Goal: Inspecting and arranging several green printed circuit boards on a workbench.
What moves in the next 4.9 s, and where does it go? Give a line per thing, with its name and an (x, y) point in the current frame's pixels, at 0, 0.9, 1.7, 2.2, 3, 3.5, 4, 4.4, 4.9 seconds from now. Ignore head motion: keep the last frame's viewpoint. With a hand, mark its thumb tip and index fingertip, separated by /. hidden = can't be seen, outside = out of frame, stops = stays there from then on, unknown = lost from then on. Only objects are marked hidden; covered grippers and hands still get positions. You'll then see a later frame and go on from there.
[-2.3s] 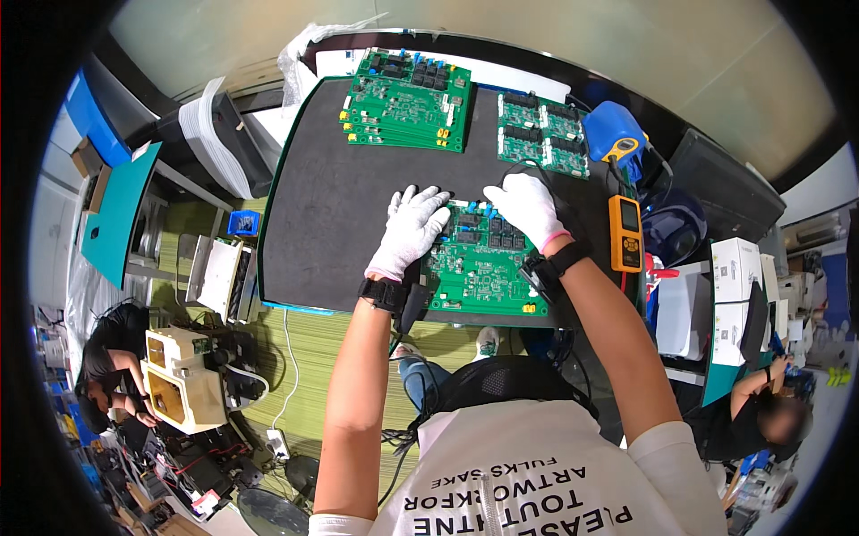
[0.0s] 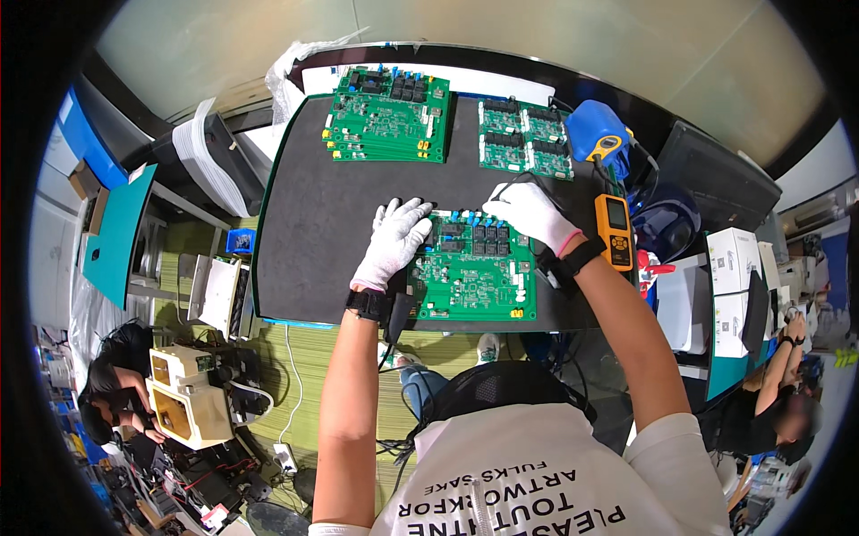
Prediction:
black test probe with cable: (497, 198) (500, 202) (513, 202) (513, 201) (514, 169) (449, 172) (489, 174) stops
left hand: (429, 227)/(429, 207) (429, 227)/(429, 207) (428, 227)/(428, 208) (428, 227)/(428, 207) (427, 227)/(426, 207) (430, 233)/(431, 213) (436, 204)/(422, 208) (424, 190)/(416, 190) (406, 230)/(399, 216)
right hand: (486, 208)/(493, 210) (490, 215)/(497, 215) (499, 214)/(503, 216) (498, 215)/(507, 216) (495, 178)/(501, 191) (427, 176)/(442, 199) (533, 214)/(546, 208) (525, 200)/(530, 201) (544, 239)/(545, 218)

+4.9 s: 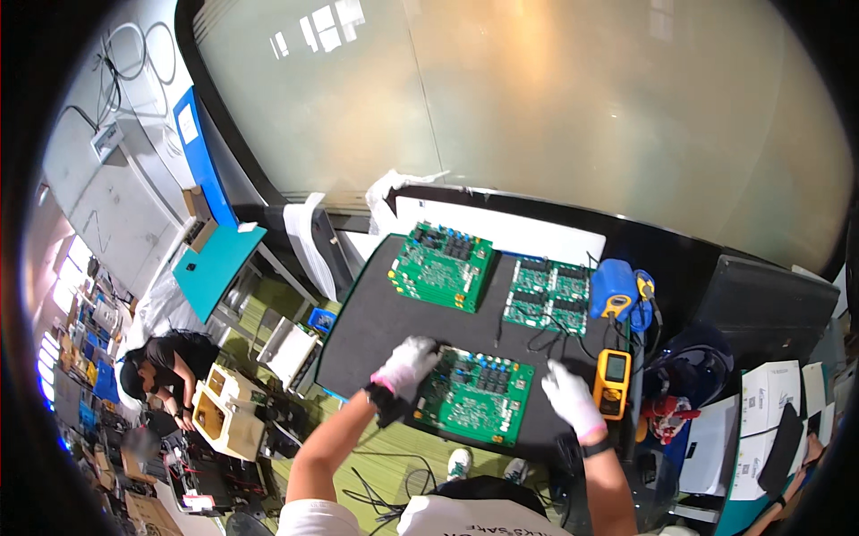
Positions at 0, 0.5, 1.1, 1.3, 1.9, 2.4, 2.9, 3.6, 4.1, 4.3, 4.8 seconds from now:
large green circuit board: (475, 395) (474, 395) (463, 393) (458, 380) (456, 394) (460, 395) (464, 392) (473, 401) (466, 407) (467, 404) (469, 393)
left hand: (437, 358)/(436, 346) (452, 406)/(441, 373) (412, 364)/(422, 355) (396, 356)/(416, 335) (391, 396)/(420, 358) (389, 394)/(413, 375) (380, 382)/(417, 370) (380, 407)/(416, 387) (384, 384)/(408, 379) (385, 387)/(405, 379) (390, 377)/(407, 379)
right hand: (543, 384)/(552, 366) (500, 410)/(531, 388) (518, 404)/(512, 391) (537, 392)/(528, 378) (545, 391)/(539, 376) (554, 398)/(550, 379) (580, 402)/(567, 387) (586, 405)/(578, 388) (554, 428)/(555, 403) (556, 423)/(559, 398) (545, 420)/(548, 393)

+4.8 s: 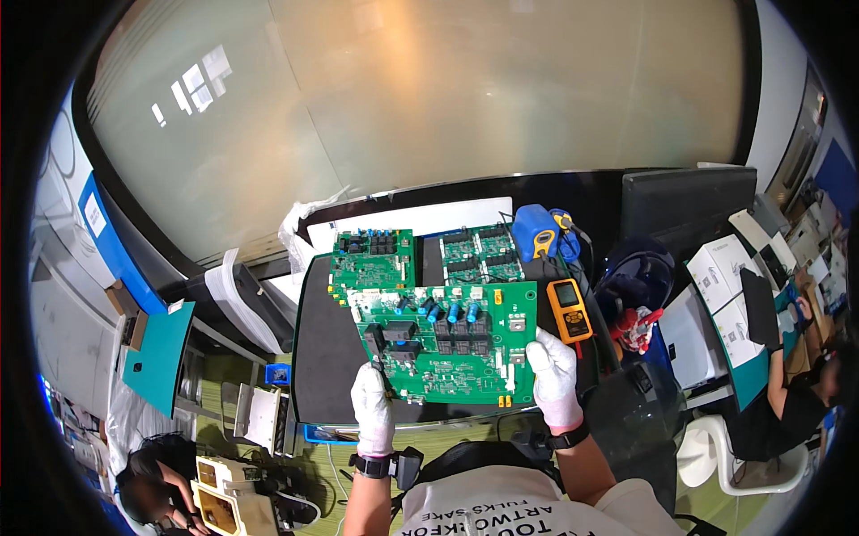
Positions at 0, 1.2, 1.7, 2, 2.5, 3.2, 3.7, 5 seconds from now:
large green circuit board: (450, 343) (381, 366) (333, 346) (335, 346) (335, 344) stops
left hand: (369, 370)/(385, 369) (356, 375)/(364, 374) (310, 354)/(317, 355) (310, 354)/(317, 358) (313, 348)/(306, 337) (325, 335)/(327, 336) (319, 325)/(318, 327) (312, 337)/(318, 330)
right hand: (527, 347)/(518, 323) (509, 343)/(501, 337) (516, 341)/(509, 335) (512, 346)/(504, 340) (494, 339)/(487, 332) (481, 336)/(477, 331) (455, 318)/(451, 305) (436, 272)/(439, 265)

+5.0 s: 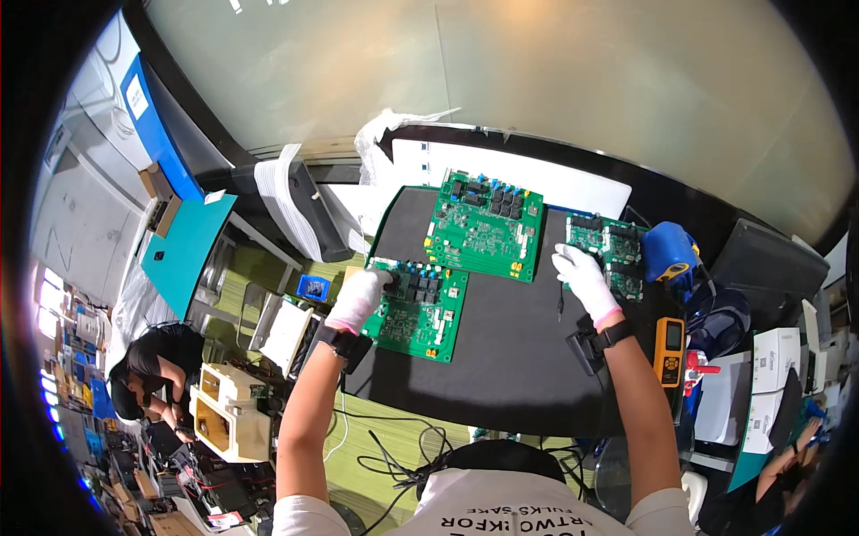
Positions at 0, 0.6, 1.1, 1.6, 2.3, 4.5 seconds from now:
large green circuit board: (487, 224) (487, 224) (506, 243) (554, 373) (548, 369) (548, 376)
left hand: (380, 287)/(388, 278) (440, 218)/(431, 202) (445, 250)/(441, 227) (497, 381)/(504, 354) (490, 372)/(494, 352) (488, 378)/(501, 357)
right hand: (555, 258)/(555, 247) (531, 236)/(525, 228) (587, 271)/(567, 250) (599, 385)/(596, 375) (592, 376)/(597, 369) (599, 385)/(596, 377)

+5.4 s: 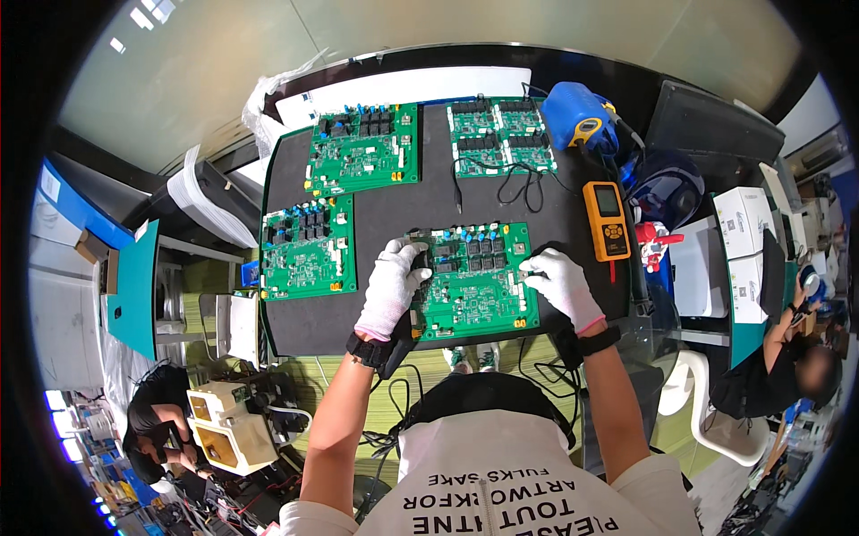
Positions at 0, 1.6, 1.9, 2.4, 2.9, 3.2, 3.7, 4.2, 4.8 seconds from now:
black test probe with cable: (458, 197) (458, 197) (458, 197) (458, 197) (458, 197) (458, 197) (458, 197) (462, 195) (428, 224)
left hand: (424, 274)/(422, 246) (402, 289)/(403, 266) (407, 295)/(406, 273) (403, 296)/(404, 273) (401, 294)/(402, 271) (403, 292)/(404, 270) (404, 292)/(405, 270) (409, 291)/(409, 273) (408, 279)/(404, 265)
right hand: (529, 278)/(526, 267) (530, 287)/(528, 276) (530, 287)/(528, 274) (527, 287)/(526, 274) (528, 287)/(525, 274) (532, 288)/(527, 273) (521, 251)/(519, 241) (449, 187)/(476, 191) (425, 214)/(426, 222)

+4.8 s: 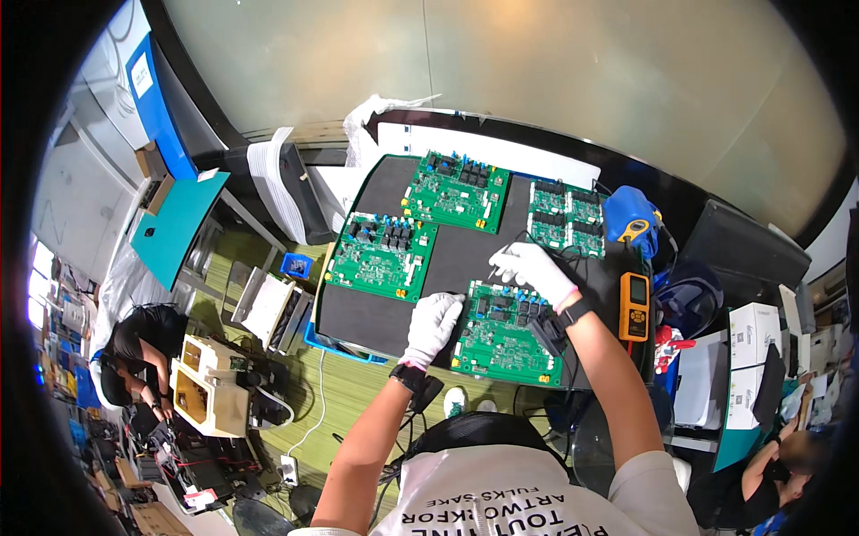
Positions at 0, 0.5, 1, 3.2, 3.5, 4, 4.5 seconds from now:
black test probe with cable: (499, 265) (500, 277) (511, 277) (481, 267) stops
left hand: (462, 308)/(461, 296) (499, 292)/(500, 296) (507, 293)/(502, 302) (472, 310)/(468, 284) stops
right hand: (497, 258)/(494, 265) (500, 276)/(493, 278) (505, 278)/(500, 284) (476, 277)/(479, 276) stops

